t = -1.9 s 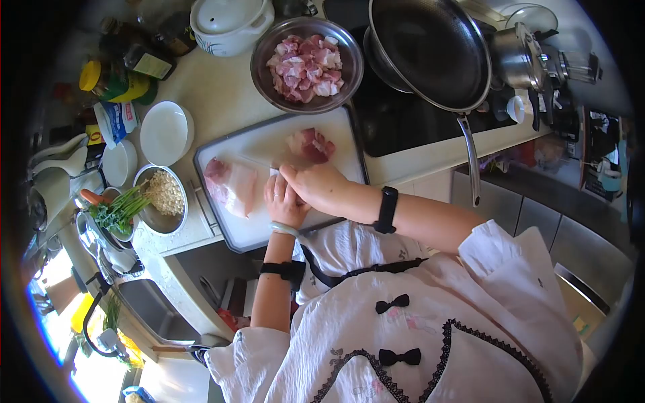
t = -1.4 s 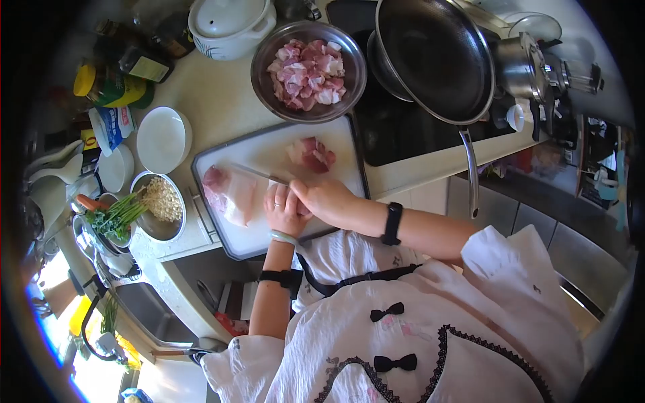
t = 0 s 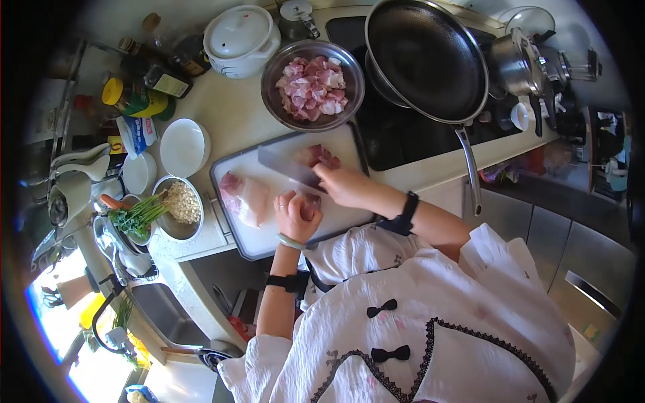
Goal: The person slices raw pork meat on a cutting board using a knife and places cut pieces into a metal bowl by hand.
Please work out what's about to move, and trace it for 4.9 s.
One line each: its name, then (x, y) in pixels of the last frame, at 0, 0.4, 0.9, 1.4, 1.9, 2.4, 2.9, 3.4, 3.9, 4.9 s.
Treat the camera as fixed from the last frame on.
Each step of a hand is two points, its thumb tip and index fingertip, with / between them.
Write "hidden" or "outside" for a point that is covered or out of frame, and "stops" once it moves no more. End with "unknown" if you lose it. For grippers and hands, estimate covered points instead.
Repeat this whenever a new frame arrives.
steel cleaver: (292, 169) (339, 146) (350, 136) (402, 129) (349, 147) (302, 173) (282, 178) (301, 180) (301, 180) (374, 136)
left hand: (315, 208)/(303, 196) (306, 210)/(290, 192) (329, 183)/(331, 165) (350, 174)/(350, 167) (309, 195)/(305, 185) (283, 190)/(272, 178) (288, 189)/(284, 181) (288, 189)/(285, 182) (294, 189)/(289, 180) (296, 139)/(290, 122)
right hand: (322, 185)/(320, 172) (368, 170)/(370, 154) (376, 167)/(370, 154) (416, 163)/(415, 151) (379, 175)/(377, 163) (343, 191)/(333, 176) (319, 190)/(312, 179) (335, 192)/(330, 183) (342, 196)/(334, 183) (392, 169)/(398, 152)

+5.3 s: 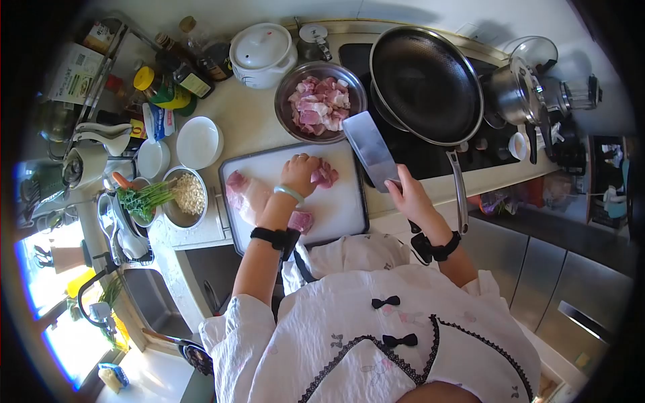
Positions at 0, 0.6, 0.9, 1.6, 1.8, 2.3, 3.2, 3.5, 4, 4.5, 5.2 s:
steel cleaver: (373, 153) (329, 158) (300, 176) (275, 175) (295, 185) (318, 170) (383, 165) (373, 168) (387, 169) (372, 171) (345, 171)
small pork chunk: (296, 222) (296, 222) (296, 222) (296, 222) (296, 222) (296, 222) (296, 222) (296, 222) (296, 222) (296, 222) (310, 197)
bunch of lean pork slices: (321, 173) (311, 172) (311, 172) (311, 172) (311, 172) (311, 172) (297, 147) (312, 109) (311, 116) stops
left hand: (313, 180)/(317, 168) (293, 187)/(282, 181) (288, 188)/(286, 181) (287, 188)/(285, 184) (287, 187)/(285, 185) (288, 189)/(282, 174) (313, 150)/(310, 145) (315, 104)/(315, 86) (330, 178)/(333, 174) (298, 176)/(298, 154) (304, 207)/(316, 188)
right hand: (388, 182)/(393, 169) (352, 181)/(355, 166) (329, 198)/(326, 183) (301, 192)/(295, 180) (323, 204)/(317, 194) (343, 191)/(343, 177) (395, 196)/(401, 180) (389, 198)/(393, 182) (399, 200)/(405, 183) (388, 201)/(393, 184) (366, 197)/(368, 181)

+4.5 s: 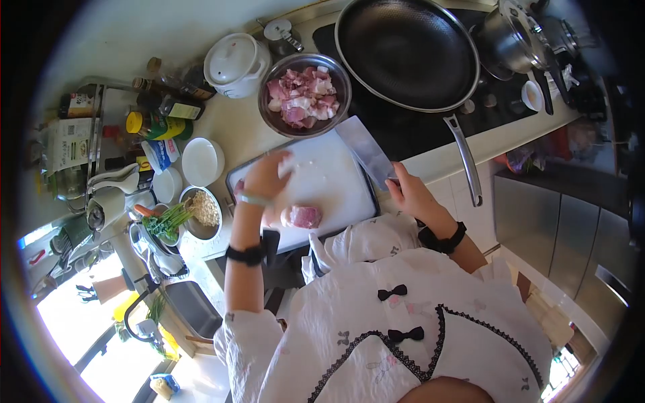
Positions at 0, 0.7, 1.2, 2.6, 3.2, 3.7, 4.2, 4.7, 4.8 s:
steel cleaver: (366, 154) (337, 160) (322, 178) (310, 186) (299, 161) (321, 198) (314, 196) stops
small pork chunk: (302, 217) (310, 192) (310, 193) (309, 197) (308, 196) (305, 196) (306, 198) (303, 205) (303, 207)
left hand: (293, 174)/(289, 153) (308, 202)/(314, 182) (319, 205)/(313, 192) (325, 202)/(316, 192) (323, 203)/(314, 191) (318, 206)/(312, 198) stops
right hand: (388, 183)/(391, 164) (363, 183)/(362, 166) (360, 190)/(350, 180) (339, 202)/(337, 193) (336, 175)/(332, 166) (357, 212)/(351, 204) (346, 211)/(344, 205) (350, 206)/(342, 196) (349, 208)/(342, 198)

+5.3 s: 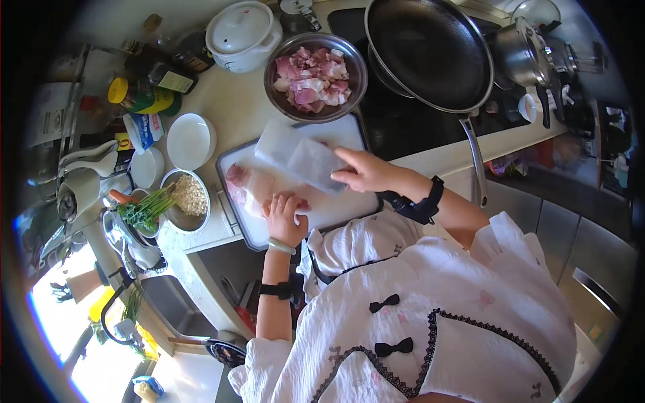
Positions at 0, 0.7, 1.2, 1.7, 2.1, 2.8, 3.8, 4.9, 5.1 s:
steel cleaver: (302, 159) (322, 153) (305, 144) (303, 151) (302, 149) (355, 120) (414, 120) (336, 148) (327, 151)
small pork chunk: (291, 205) (288, 189) stops
pink pork slab with fat edge: (313, 155) (316, 160) (317, 163) (319, 169) (321, 173) (331, 182) (331, 182) (327, 154) (326, 154)
left hand: (301, 211)/(302, 201) (316, 166)/(314, 153) (312, 166)/(313, 153) (306, 165)/(308, 156) (305, 163)/(305, 155) (311, 143)/(312, 126) (354, 102)/(352, 76) (323, 168)/(324, 153) (323, 165)/(323, 152)
right hand: (333, 177)/(335, 166) (363, 172)/(357, 162) (337, 162)/(335, 156) (335, 170)/(335, 166) (332, 166)/(328, 159) (375, 158)/(371, 138) (421, 160)/(424, 146) (374, 168)/(370, 159) (366, 171)/(362, 163)

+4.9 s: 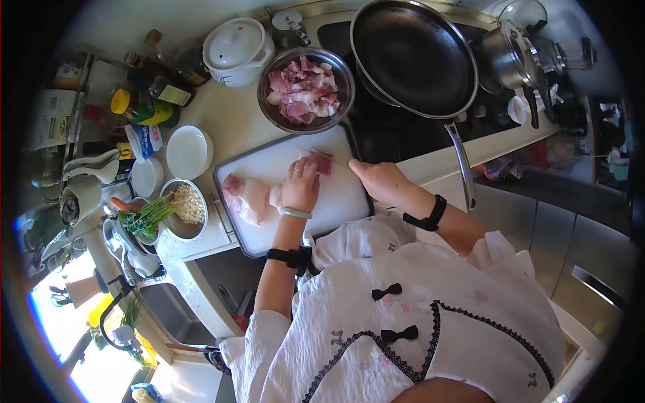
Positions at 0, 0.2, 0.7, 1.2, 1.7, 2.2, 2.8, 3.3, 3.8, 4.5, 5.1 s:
steel cleaver: (326, 157) (317, 161) (323, 159) (289, 154) (302, 163) (308, 142) (385, 101) (411, 115) (374, 121) (325, 148) (318, 162)
small pork chunk: (278, 197) (278, 197) (278, 197) (278, 197) (278, 197) (278, 197) (278, 197) (279, 200) (281, 204) (312, 167) (306, 180)
pink pork slab with fat edge: (316, 163) (316, 163) (316, 163) (302, 164) (311, 172) (315, 175) (340, 157) (309, 114) (303, 98) stops
left hand: (314, 176)/(315, 162) (314, 174)/(314, 162) (308, 175)/(311, 165) (306, 171)/(304, 163) (306, 180)/(306, 171) (301, 185)/(298, 170) (340, 172)/(347, 144) (322, 128)/(326, 120) (282, 200)/(289, 186) (290, 177)/(286, 155) (298, 185)/(297, 173)
right hand: (362, 175)/(358, 166) (355, 179)/(351, 171) (356, 176)/(351, 166) (324, 173)/(319, 161) (331, 181)/(328, 171) (333, 163)/(332, 148) (390, 135)/(389, 114) (415, 150)/(416, 129) (388, 157)/(388, 142) (360, 166)/(359, 156) (351, 182)/(349, 172)

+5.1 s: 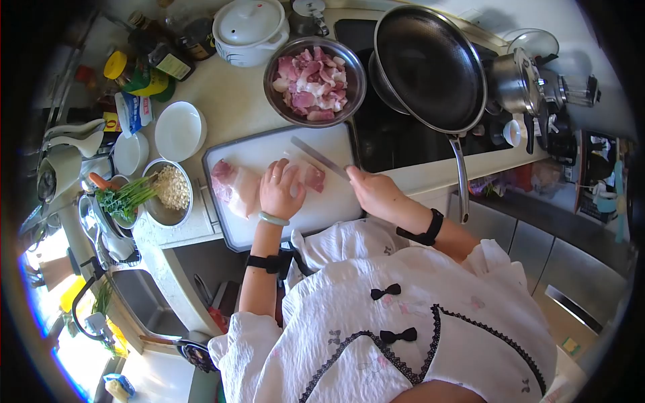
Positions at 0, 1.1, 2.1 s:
steel cleaver: (321, 159) (270, 150) (307, 178)
right hand: (353, 184)/(352, 173) (303, 177)/(303, 167) (342, 203)/(337, 192)

